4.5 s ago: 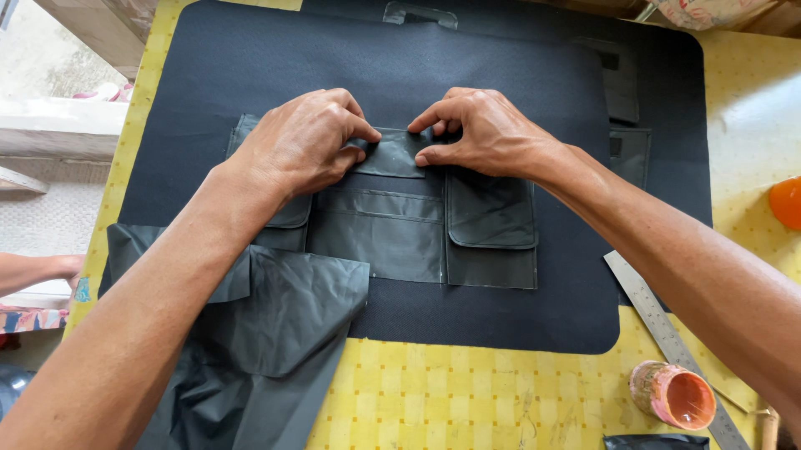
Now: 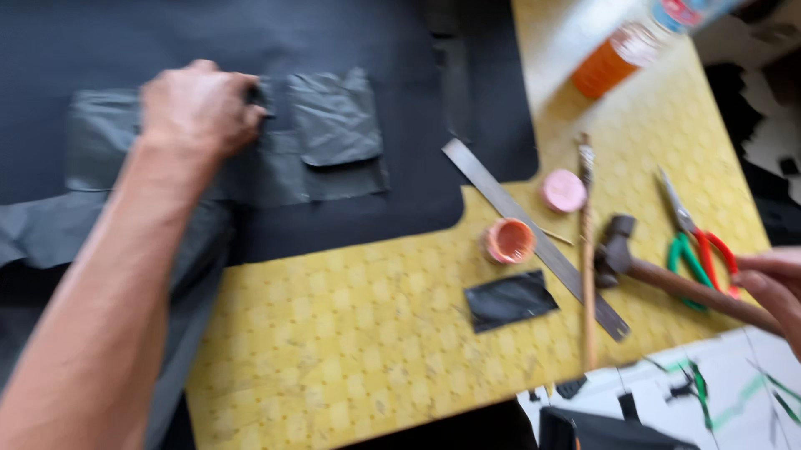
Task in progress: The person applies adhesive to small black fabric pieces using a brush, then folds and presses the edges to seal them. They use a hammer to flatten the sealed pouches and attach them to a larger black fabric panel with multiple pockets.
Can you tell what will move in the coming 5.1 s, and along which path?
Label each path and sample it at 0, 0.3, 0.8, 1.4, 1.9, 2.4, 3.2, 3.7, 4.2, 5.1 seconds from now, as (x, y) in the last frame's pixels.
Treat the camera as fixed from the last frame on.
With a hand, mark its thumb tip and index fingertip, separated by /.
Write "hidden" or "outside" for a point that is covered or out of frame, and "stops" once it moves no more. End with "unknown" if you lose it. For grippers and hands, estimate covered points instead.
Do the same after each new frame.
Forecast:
small black rectangular fabric piece: (511, 300) (511, 300) (511, 300) (507, 354) (499, 392) (543, 382) (487, 399) (426, 339) (433, 347) (425, 347)
hammer with wooden handle: (682, 286) (668, 275) (685, 260) stops
small gray fabric pocket flap: (257, 98) (220, 99) stops
left hand: (261, 112)/(253, 91) (166, 62)/(170, 57) (380, 352)/(371, 340) outside/(478, 417) (478, 402)/(480, 395) outside/(526, 436) (464, 449)/outside (388, 350)/(375, 339) (407, 353)/(397, 341) (436, 441)/(405, 381)
right hand: (746, 273)/(734, 262) (790, 317)/(792, 302) (538, 335)/(540, 316) (522, 383)/(527, 376) outside/(535, 444) (565, 364)/(555, 350) (654, 361)/(644, 347) (515, 367)/(509, 362) (442, 355)/(444, 343) (430, 370)/(436, 365)

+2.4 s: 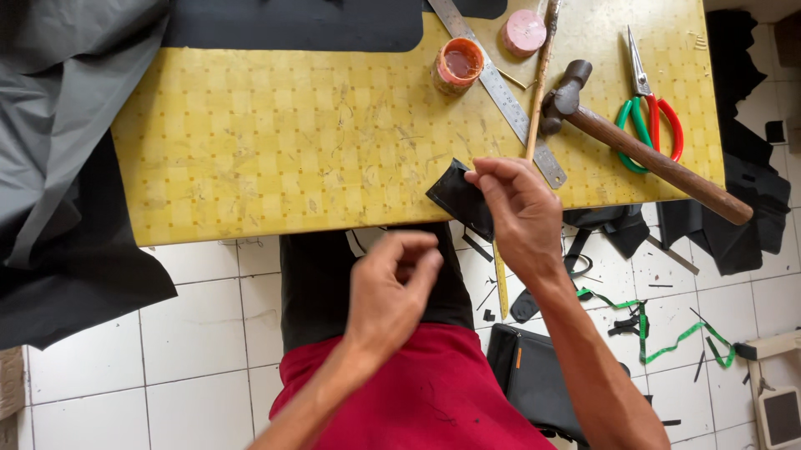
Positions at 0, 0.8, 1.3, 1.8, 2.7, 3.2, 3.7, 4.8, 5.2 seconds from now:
small black rectangular fabric piece: (463, 198) (403, 194) (356, 144) stops
left hand: (441, 255)/(437, 239) (374, 233)/(359, 253) (313, 136)/(304, 129) (331, 138)/(321, 124) (349, 224)/(328, 172) (358, 229)/(333, 171) (366, 225)/(337, 173) (371, 230)/(345, 167) (369, 225)/(341, 164)
right hand: (484, 177)/(477, 162) (562, 163)/(555, 148) (432, 160)/(426, 151) (367, 154)/(373, 148) (356, 170)/(361, 164) (357, 166)/(366, 165) (357, 170)/(365, 163) (401, 140)/(410, 131) (382, 162)/(397, 151)

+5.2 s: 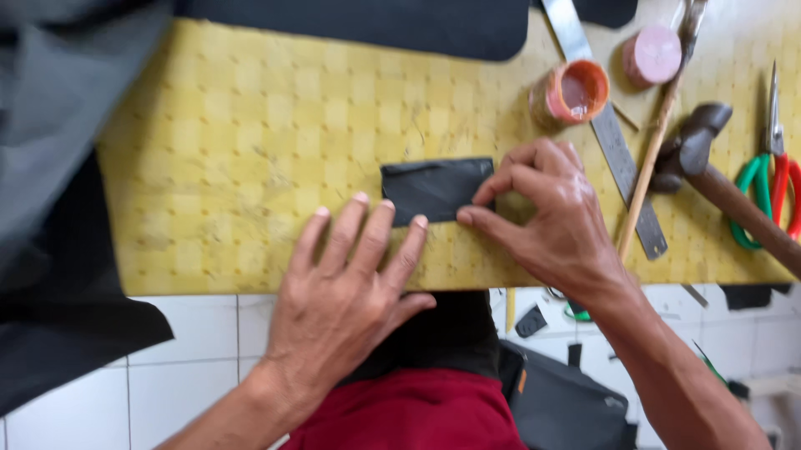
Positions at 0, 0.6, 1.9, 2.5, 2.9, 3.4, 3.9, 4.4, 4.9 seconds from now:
small black rectangular fabric piece: (437, 190) (439, 197) (444, 192) (444, 192) (441, 194) (441, 196) (440, 195) (446, 194) (453, 199)
left hand: (441, 299)/(419, 222) (431, 304)/(417, 229) (434, 298)/(423, 222) (432, 292)/(423, 225) (412, 302)/(378, 226) (417, 310)/(390, 225) (396, 302)/(395, 223) (419, 301)/(394, 223) (436, 293)/(393, 225)
right hand: (463, 216)/(485, 206) (478, 219)/(492, 212) (518, 194)/(538, 190) (452, 217)/(476, 206) (454, 219)/(469, 202) (454, 219)/(467, 204) (448, 229)/(416, 226) (529, 228)/(468, 216) (550, 201)/(528, 192)

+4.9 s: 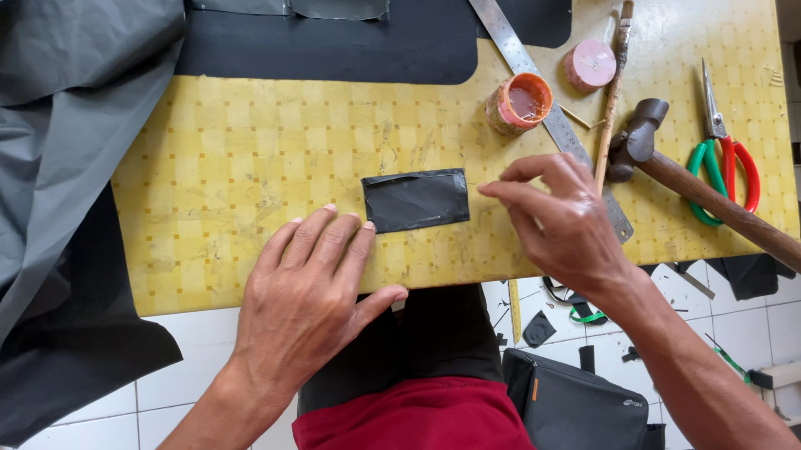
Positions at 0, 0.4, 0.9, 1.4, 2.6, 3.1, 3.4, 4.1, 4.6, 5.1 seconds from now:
small black rectangular fabric piece: (416, 200) (418, 206) (400, 189) (413, 233) (412, 231) (413, 231) (414, 232) (419, 243) (423, 249) (412, 242)
left hand: (409, 287)/(364, 229) (401, 273)/(362, 232) (374, 220)/(354, 202) (412, 249)/(390, 213) (401, 243)/(402, 250) (400, 240)/(406, 246) (397, 245)/(405, 248) (394, 226)/(408, 207) (403, 224)/(414, 208) (402, 188)/(416, 177)
right hand: (507, 194)/(485, 188) (490, 210)/(447, 209) (445, 185)/(434, 181) (453, 281)/(417, 284) (430, 215)/(451, 217) (426, 196)/(448, 197) (430, 213)/(452, 215) (459, 226)/(436, 218) (472, 249)/(440, 252) (467, 247)/(437, 239)

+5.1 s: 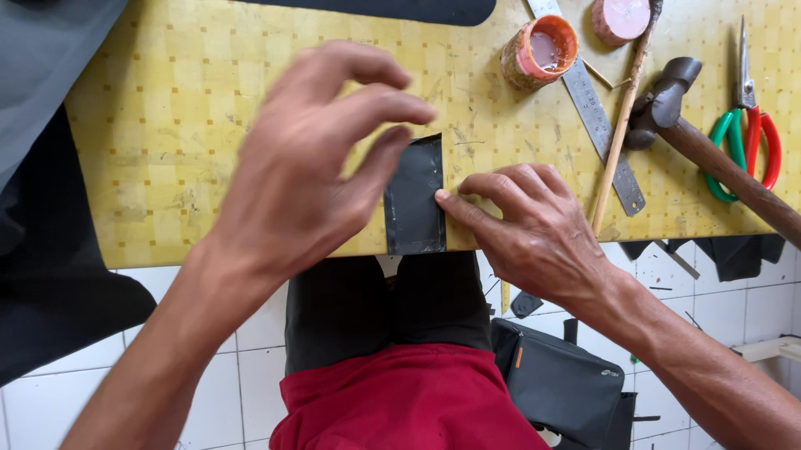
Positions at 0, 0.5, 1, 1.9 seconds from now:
left hand: (409, 127)/(426, 114) (401, 258)/(393, 238) (407, 252)/(395, 256) (396, 235)/(387, 255)
right hand: (474, 204)/(442, 193) (452, 246)/(452, 231) (439, 248)/(448, 246) (438, 233)/(445, 240)

